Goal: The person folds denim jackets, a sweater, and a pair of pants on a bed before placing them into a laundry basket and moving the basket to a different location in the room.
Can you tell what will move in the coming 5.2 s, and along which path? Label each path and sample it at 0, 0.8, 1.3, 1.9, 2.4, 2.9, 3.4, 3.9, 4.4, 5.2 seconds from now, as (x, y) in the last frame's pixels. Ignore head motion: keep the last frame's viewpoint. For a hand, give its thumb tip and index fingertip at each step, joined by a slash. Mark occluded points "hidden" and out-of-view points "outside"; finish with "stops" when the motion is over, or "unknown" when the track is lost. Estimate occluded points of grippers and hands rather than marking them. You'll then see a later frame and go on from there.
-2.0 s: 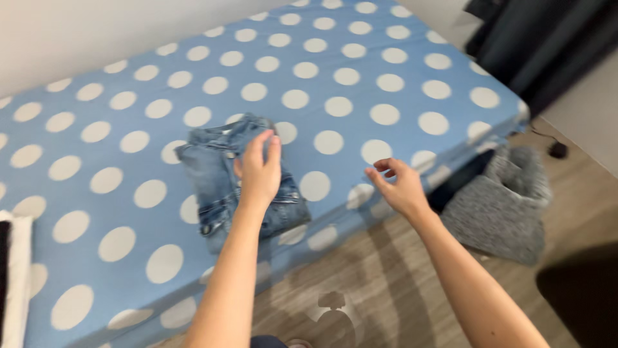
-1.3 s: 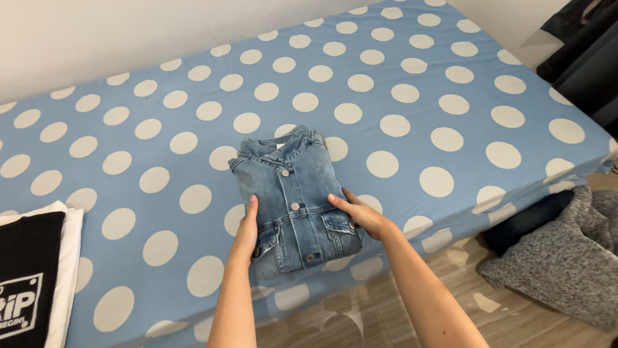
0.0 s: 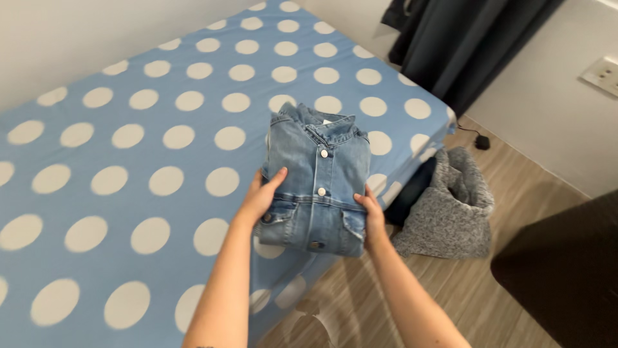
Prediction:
blue denim jacket with silver buttons: (318, 182) (318, 172) (310, 179) (297, 178) (303, 234) (361, 242) (483, 253) outside outside outside
left hand: (284, 169)/(273, 161) (295, 202)/(260, 195) (287, 207)/(295, 208) (280, 201)/(285, 198) (250, 265)/(261, 253) (286, 257)/(297, 236) (371, 235)/(380, 225) (583, 179)/(600, 187) outside outside
right hand: (359, 197)/(359, 181) (356, 216)/(353, 209) (339, 223)/(336, 218) (340, 212)/(324, 212) (398, 203)/(347, 196) (474, 207)/(411, 217) (543, 257)/(520, 237) outside outside outside

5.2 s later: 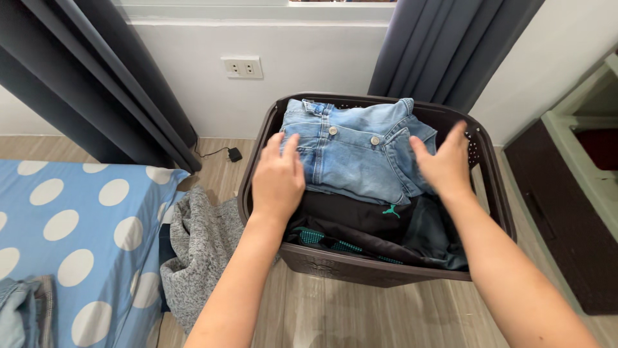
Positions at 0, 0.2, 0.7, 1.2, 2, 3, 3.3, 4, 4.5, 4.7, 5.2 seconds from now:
blue denim jacket with silver buttons: (353, 149) (348, 147) (355, 139) (350, 140) (351, 143) (348, 150) (347, 147) (314, 175) stops
left hand: (298, 156)/(294, 136) (311, 157)/(306, 131) (314, 160)/(312, 126) (319, 148)/(313, 121) (323, 156)/(310, 133) (326, 160)/(311, 135) (321, 159)/(306, 137) (206, 219)/(210, 208) (92, 313)/(98, 297) outside/(64, 333) outside
right hand: (412, 136)/(464, 117) (357, 157)/(373, 119) (320, 167)/(331, 115) (324, 170)/(328, 120) (325, 173)/(327, 130) (326, 175)/(328, 132) (322, 174)/(330, 128) (260, 198)/(264, 172) (122, 299)/(115, 271) (85, 338)/(78, 312) outside

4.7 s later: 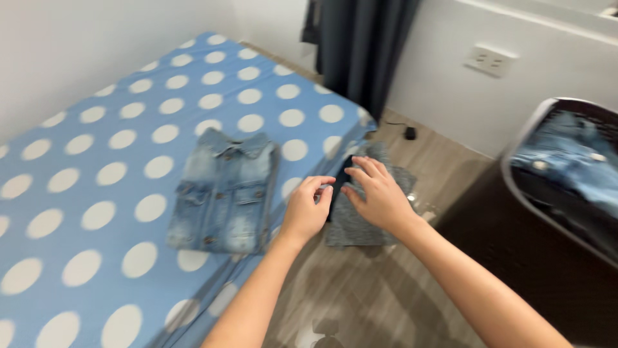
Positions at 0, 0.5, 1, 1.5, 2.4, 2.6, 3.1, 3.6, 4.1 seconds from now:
faded denim jacket with dark buttons: (222, 193) (222, 193) (224, 193) (216, 197) (283, 184) (309, 182) (443, 162) outside outside
left hand: (330, 188)/(332, 179) (237, 206)/(240, 201) (221, 234)/(247, 262) (188, 220)/(199, 214) (192, 207)/(237, 189) (226, 197)/(265, 184) (373, 152)/(393, 162) outside outside
right hand: (345, 191)/(348, 171) (269, 225)/(278, 215) (251, 222)/(272, 212) (242, 222)/(243, 218) (321, 180)/(311, 177) (348, 179)/(340, 166) (510, 184)/(487, 149) outside outside

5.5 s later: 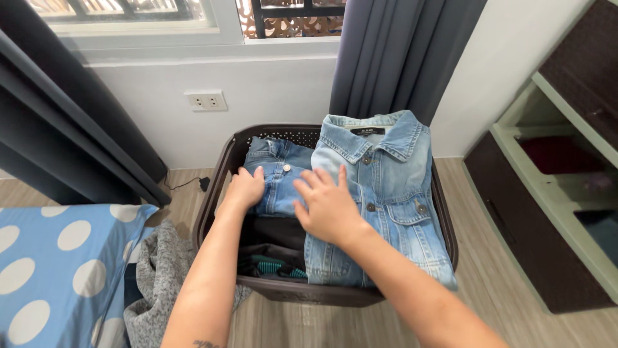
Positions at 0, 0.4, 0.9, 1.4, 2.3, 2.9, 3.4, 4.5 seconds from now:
blue denim jacket with silver buttons: (278, 176) (277, 172) (274, 166) (179, 126) (246, 153) (270, 204) (273, 203) (282, 194)
left hand: (259, 168)/(243, 172) (261, 152)/(256, 168) (277, 166)/(276, 157) (145, 124)/(121, 116) (110, 193)/(142, 181) (210, 232)/(200, 228) (242, 245)/(228, 211) (248, 258)/(264, 195)
right hand: (297, 205)/(299, 184) (300, 211)/(307, 197) (313, 209)/(312, 204) (286, 204)/(295, 198) (298, 159)/(290, 164) (295, 203)/(316, 174) (277, 228)/(308, 191) (294, 261)/(304, 201)

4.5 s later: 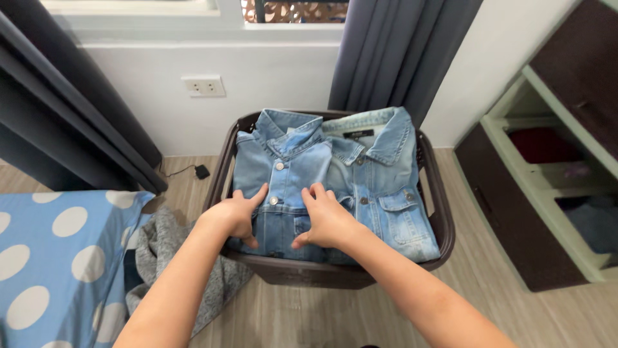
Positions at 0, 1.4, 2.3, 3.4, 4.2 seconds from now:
left hand: (251, 248)/(264, 185) (325, 158)/(301, 139) (329, 217)/(306, 172) (330, 229)/(306, 175) (313, 219)/(303, 186)
right hand: (298, 249)/(306, 190) (336, 179)/(357, 151) (372, 251)/(351, 197) (364, 267)/(349, 196) (303, 193)/(309, 159)

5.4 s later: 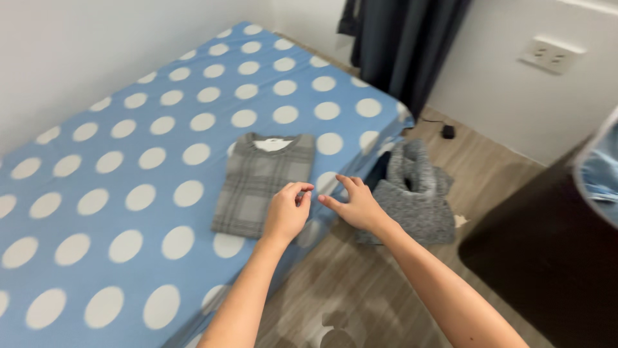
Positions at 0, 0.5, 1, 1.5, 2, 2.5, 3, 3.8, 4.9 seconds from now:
gray plaid sweater: (263, 184) (275, 186) (278, 200) (286, 207) (306, 222) (339, 205) (469, 182) outside outside
left hand: (309, 193)/(311, 187) (246, 216)/(246, 208) (225, 222)/(213, 220) (248, 218)/(251, 223) (271, 224)/(280, 225) (299, 204)/(303, 190) (453, 176)/(458, 155) outside outside/(610, 223)
right hand: (321, 201)/(339, 175) (289, 217)/(318, 204) (301, 226)/(305, 212) (306, 211)/(319, 193) (328, 219)/(326, 195) (376, 207)/(375, 166) (580, 226)/(602, 164) outside outside

